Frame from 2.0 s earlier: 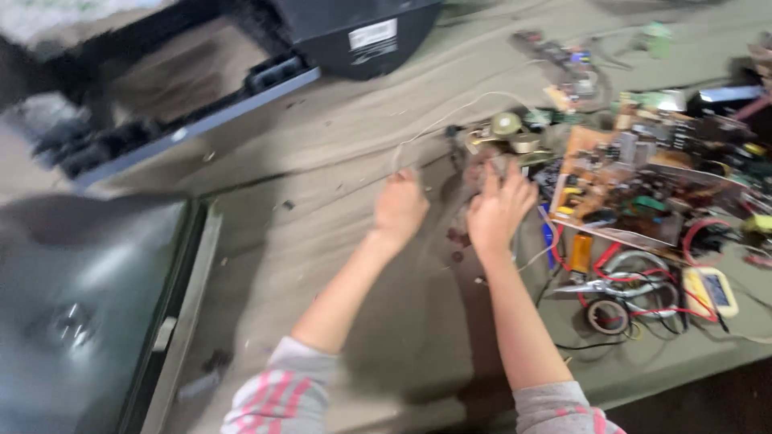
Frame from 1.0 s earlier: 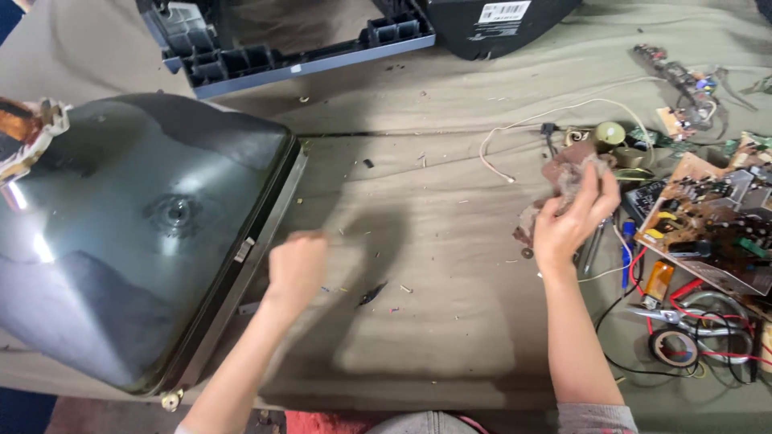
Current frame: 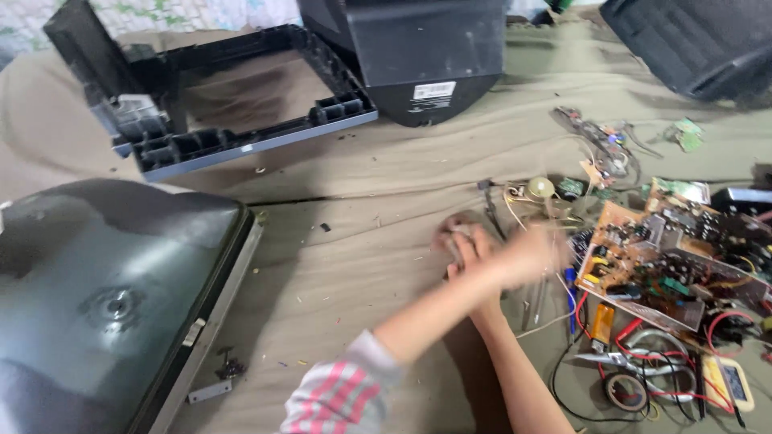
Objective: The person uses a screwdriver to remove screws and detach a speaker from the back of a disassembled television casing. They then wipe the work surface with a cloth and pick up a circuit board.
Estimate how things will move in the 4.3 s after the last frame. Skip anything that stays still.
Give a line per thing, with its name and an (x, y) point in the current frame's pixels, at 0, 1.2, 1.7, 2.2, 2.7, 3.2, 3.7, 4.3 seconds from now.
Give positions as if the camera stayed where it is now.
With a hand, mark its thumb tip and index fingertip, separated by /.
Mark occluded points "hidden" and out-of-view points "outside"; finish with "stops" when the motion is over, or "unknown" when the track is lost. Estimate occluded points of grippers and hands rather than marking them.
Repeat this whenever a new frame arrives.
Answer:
brown patterned rag: (460, 239) (393, 231) (361, 236) (298, 316) (288, 272) (311, 368) (269, 414) (476, 357)
thin white wire: (540, 211) (512, 208) stops
right hand: (452, 263)/(462, 235) (396, 229)/(386, 201) (380, 235)/(349, 218) (332, 304)/(306, 327) (300, 272)/(270, 256) (344, 342)/(321, 370) (303, 413)/outside (483, 384)/(473, 337)

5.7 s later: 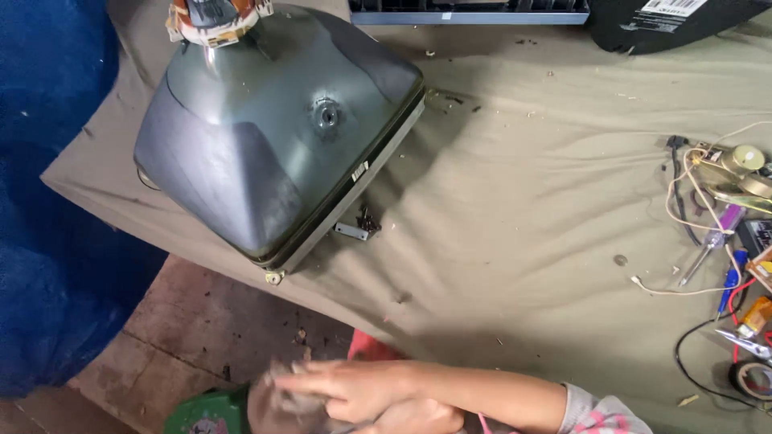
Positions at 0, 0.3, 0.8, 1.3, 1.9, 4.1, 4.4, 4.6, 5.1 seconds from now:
brown patterned rag: (289, 404) (417, 272) (524, 280) (312, 332) (616, 226) (393, 322) (552, 282) (621, 141) (615, 125)
left hand: (323, 349)/(321, 360) (459, 388)/(460, 387) (462, 395)/(463, 377) (440, 377)/(449, 376) (401, 351)/(413, 352) unknown
right hand: (341, 385)/(288, 348) (470, 325)/(456, 270) (477, 330)/(488, 280) (387, 342)/(329, 311) (595, 263)/(622, 220) (451, 332)/(398, 300) (594, 265)/(563, 234) (658, 182)/(726, 141) (589, 171)/(628, 137)

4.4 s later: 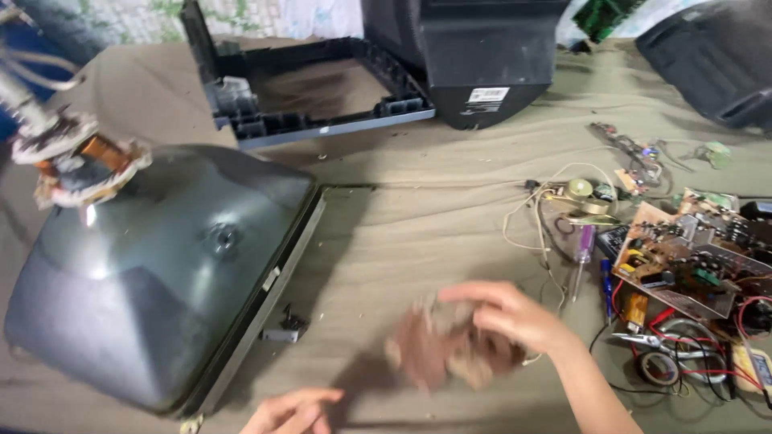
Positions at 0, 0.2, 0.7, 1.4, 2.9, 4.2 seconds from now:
brown patterned rag: (449, 345) (463, 215) (470, 201) outside outside (415, 343)
right hand: (475, 320)/(446, 298) (500, 238)/(532, 197) (463, 235)/(481, 202) outside outside (411, 386)/(418, 342)

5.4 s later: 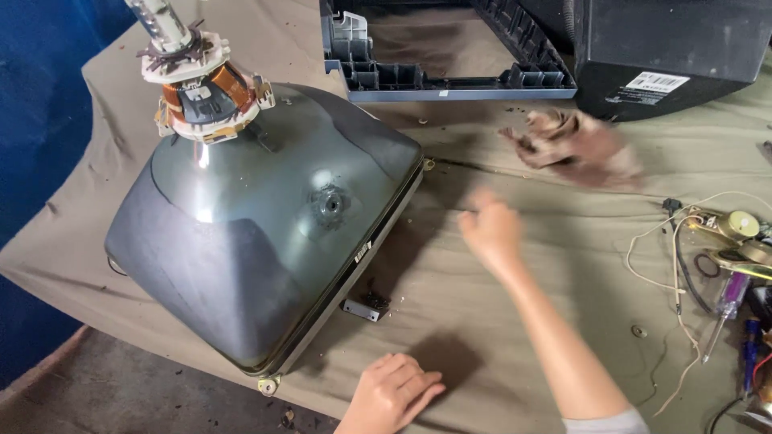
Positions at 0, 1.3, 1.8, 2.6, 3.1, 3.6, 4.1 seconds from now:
large orange circuit board: outside outside outside outside (520, 334) (541, 334) (538, 333)
left hand: (445, 385)/(437, 377) (450, 341)/(453, 351) (480, 359)/(489, 363) (503, 395)/(518, 377) (417, 376)/(418, 347) (472, 389)/(474, 367) (419, 348)/(428, 337)
right hand: (466, 213)/(488, 187) (717, 329)/(720, 302) outside outside (538, 314)/(554, 338) (579, 322)/(585, 343) (637, 407)/(612, 405)

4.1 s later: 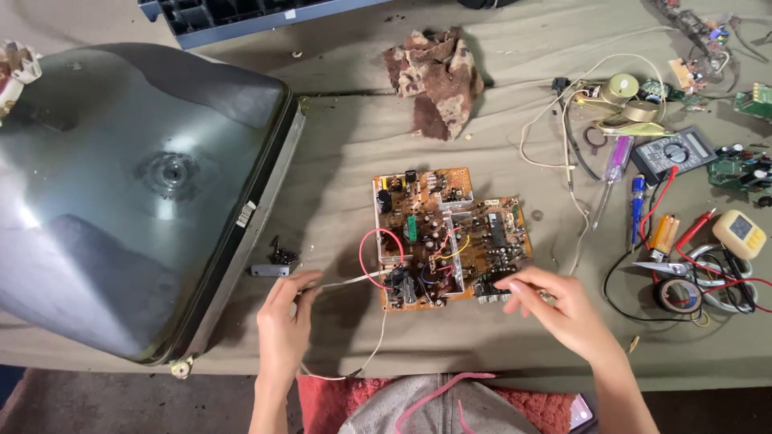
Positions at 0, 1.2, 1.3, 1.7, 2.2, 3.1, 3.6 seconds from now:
silver metal scissors: (697, 272) (701, 269) (700, 270) (701, 262) (638, 288) (493, 348) (495, 386)
left hand: (313, 290)/(320, 278) (324, 287)/(332, 284) (324, 289)/(332, 284) (334, 299)/(340, 293) (408, 352)/(413, 326) (424, 365)/(430, 377) (448, 342)/(441, 353)
right hand: (516, 286)/(499, 290) (722, 288)/(705, 272) (667, 278)/(666, 263) (697, 267)/(692, 253) unknown

